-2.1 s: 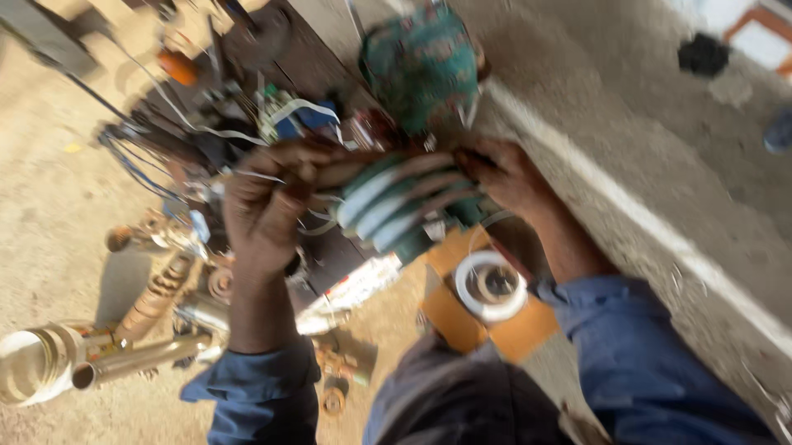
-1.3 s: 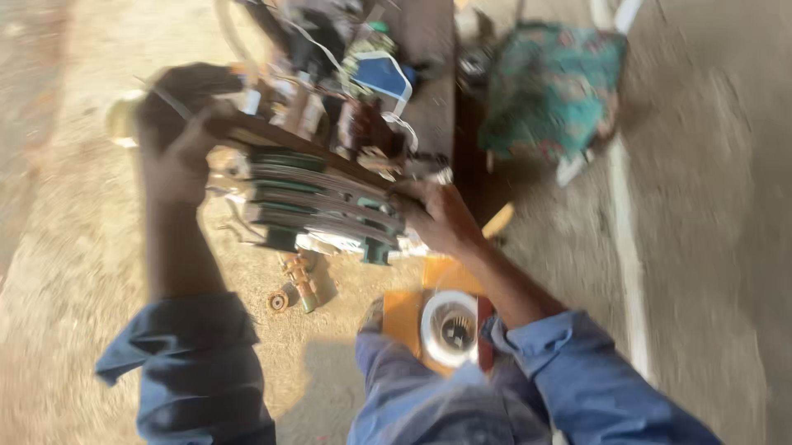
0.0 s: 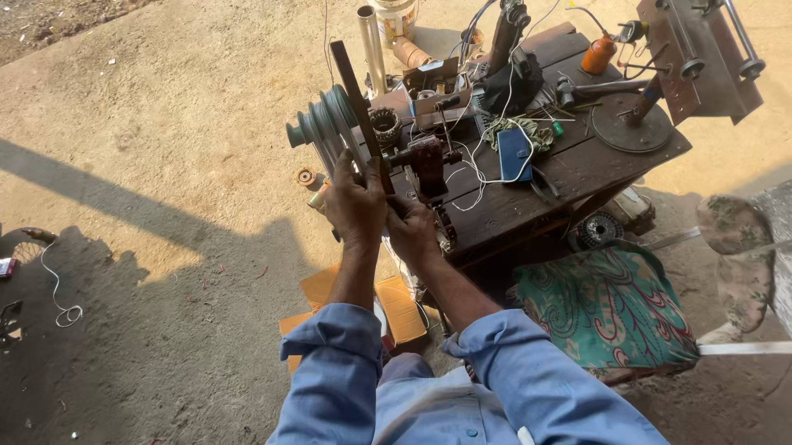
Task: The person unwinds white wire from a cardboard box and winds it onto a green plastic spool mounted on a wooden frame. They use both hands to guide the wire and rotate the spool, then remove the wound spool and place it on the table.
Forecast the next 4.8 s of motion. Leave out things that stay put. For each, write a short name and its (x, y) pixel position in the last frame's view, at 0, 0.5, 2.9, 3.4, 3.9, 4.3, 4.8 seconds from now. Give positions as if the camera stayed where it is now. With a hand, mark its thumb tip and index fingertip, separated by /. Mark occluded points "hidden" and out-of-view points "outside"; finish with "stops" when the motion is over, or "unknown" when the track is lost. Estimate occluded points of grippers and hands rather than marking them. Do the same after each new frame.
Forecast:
wooden winding frame with green spools and white wire coils: (351, 146) (346, 154) hidden hidden (323, 210) (325, 188) (343, 168)
short white tie wire: hidden hidden (558, 86) (555, 86) (543, 114) (532, 139) (517, 174)
left hand: (373, 159)/(352, 152) (365, 172)/(359, 189) unknown
right hand: (379, 201)/(372, 201) (379, 224)/(374, 225) (566, 87)/(567, 80) (557, 89)/(558, 82) (558, 120)/(558, 121) (549, 123)/(547, 124) (513, 171)/(514, 170)

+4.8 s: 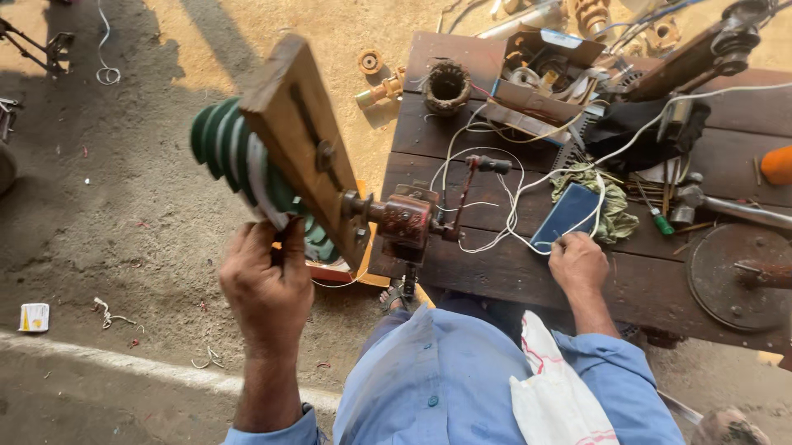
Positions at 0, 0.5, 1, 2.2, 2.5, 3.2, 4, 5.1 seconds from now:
wooden winding frame with green spools and white wire coils: (295, 167) (299, 169) (316, 169) (310, 159) (318, 155) (286, 148) (305, 148) (301, 171)
short white tie wire: (552, 245) (537, 230) (354, 208) (328, 214) (332, 208) hidden hidden hidden
left hand: (300, 221)/(296, 223) (316, 223)/(318, 208) (321, 226)/(319, 210) (309, 210)/(324, 195) (318, 210)/(324, 192) (315, 206)/(314, 191) (342, 210)/(313, 210) (295, 297)/(278, 295)
right hand: (551, 238)/(554, 236) (539, 234)/(544, 228) (366, 217)/(375, 212) (345, 217)/(340, 209) (356, 205)/(355, 193) (329, 209)/(293, 198) (324, 224)/(320, 207) (503, 239)/(501, 233)

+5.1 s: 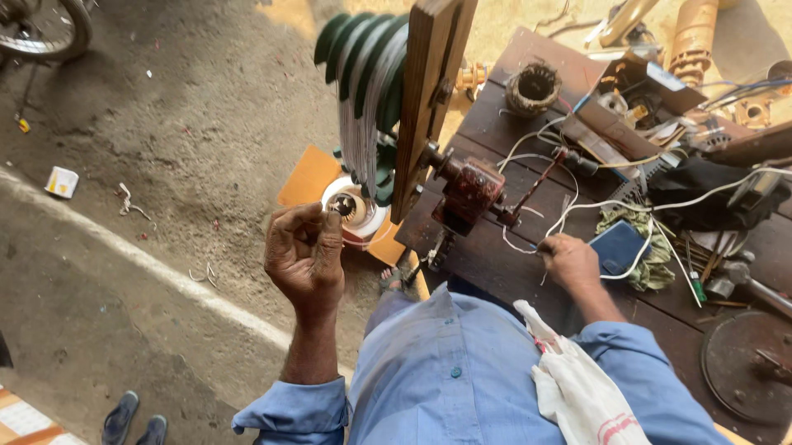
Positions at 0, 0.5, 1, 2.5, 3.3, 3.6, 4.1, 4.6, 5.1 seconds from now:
wooden winding frame with green spools and white wire coils: (394, 105) (394, 105) (394, 105) (394, 105) (413, 106) (422, 105) (427, 103) stops
short white tie wire: (544, 245) (541, 250) (512, 289) (377, 233) (363, 190) stops
left hand: (338, 221)/(324, 213) (470, 284)/(469, 267) (502, 274)/(517, 269) (309, 158)/(311, 152) (375, 146)/(408, 124) (385, 149)/(419, 128) (384, 148)/(417, 127) (386, 149)/(415, 136) (388, 149)/(407, 140)
right hand: (531, 247)/(531, 242) (550, 254)/(548, 249) (557, 310)/(556, 304) (396, 271)/(397, 256) (372, 199)/(377, 191) (382, 194)/(385, 181) (388, 198)/(389, 189) (400, 201)/(398, 186) (402, 200)/(400, 187)

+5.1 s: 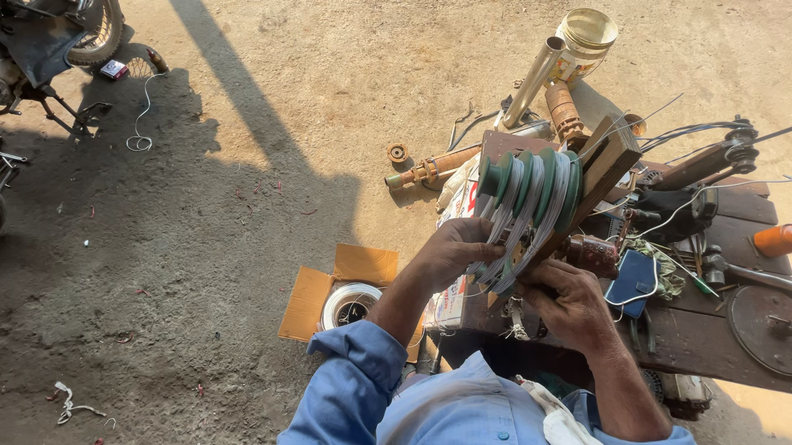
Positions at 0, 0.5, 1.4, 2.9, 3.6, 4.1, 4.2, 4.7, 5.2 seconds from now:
dark-handled pliers: (642, 331) (642, 331) (642, 331) (642, 331) (642, 331) (664, 325) (655, 330) (659, 330) (554, 345)
short white tie wire: (483, 290) (492, 282) (509, 267) (519, 251) hidden hidden hidden hidden hidden
left hand: (498, 251)/(504, 239) (497, 251)/(509, 241) (509, 257)/(507, 248) (503, 248)/(510, 241) (489, 249)/(491, 248) (483, 264)/(464, 228) (475, 264)/(461, 239) (469, 263)/(453, 243) (490, 271)/(488, 259)
right hand: (523, 290)/(516, 280) (521, 282)/(516, 272) (527, 297)/(515, 277) (526, 264)/(528, 252) (485, 263)/(486, 244) (648, 308)/(660, 311) (637, 323)/(658, 317) (616, 312)/(628, 311) (561, 366)/(540, 358)

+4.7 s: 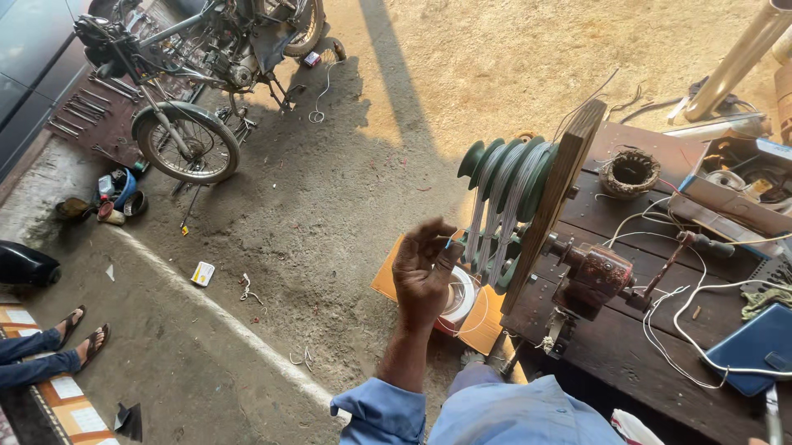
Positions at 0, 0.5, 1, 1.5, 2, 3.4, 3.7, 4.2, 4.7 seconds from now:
wooden winding frame with green spools and white wire coils: (522, 208) (522, 208) (522, 208) (522, 208) (522, 208) (522, 208) (522, 208) (533, 202) (501, 236)
dark-handled pliers: (771, 418) (571, 369) (502, 282) (503, 277) (511, 276) (678, 385) (652, 353) (643, 349) (651, 350)
left hand: (457, 249)/(446, 227) (468, 260)/(465, 247) (469, 265)/(467, 252) (467, 266)/(466, 254) (463, 231)/(464, 233) (707, 377)/(687, 328) (588, 339)/(587, 326) (478, 195)/(482, 167) (449, 270)/(464, 225)
right hand: (704, 372)/(730, 379) (563, 390)/(549, 376) (506, 312)/(488, 303) (502, 310)/(490, 303) (501, 299)/(503, 312) (637, 379)/(661, 364) (635, 374)/(654, 343) (621, 361)/(649, 338) (621, 351)/(648, 347)

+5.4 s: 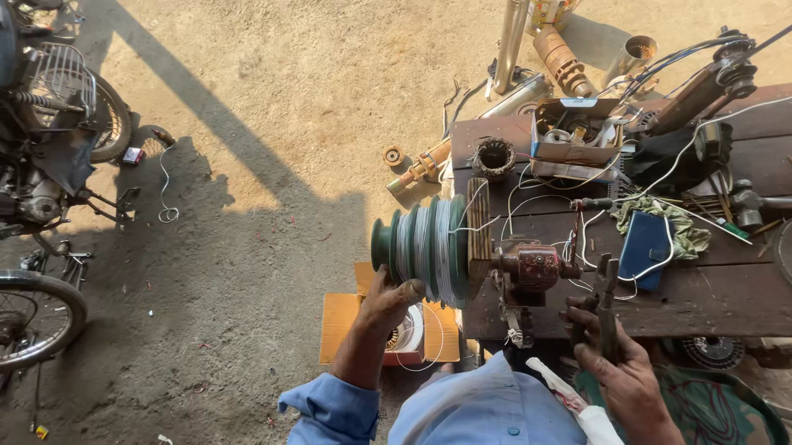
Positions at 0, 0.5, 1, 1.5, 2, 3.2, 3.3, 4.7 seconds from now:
dark-handled pliers: (605, 303) (509, 345) (498, 350) (492, 343) (497, 360) (569, 315) (571, 308) (580, 312)
left hand: (414, 279)/(426, 260) (422, 299)/(420, 270) (447, 349)/(447, 308) (445, 320)/(448, 288) (448, 337)/(447, 310) (430, 337)/(436, 301) (428, 338)/(435, 300) (428, 349)/(431, 315)
right hand: (575, 344)/(571, 306) (521, 392)/(514, 346) (495, 400)/(487, 367) (483, 370)/(476, 349) (491, 397)/(488, 389) (545, 319)/(564, 312) (549, 312)/(576, 296) (489, 332)/(481, 325)

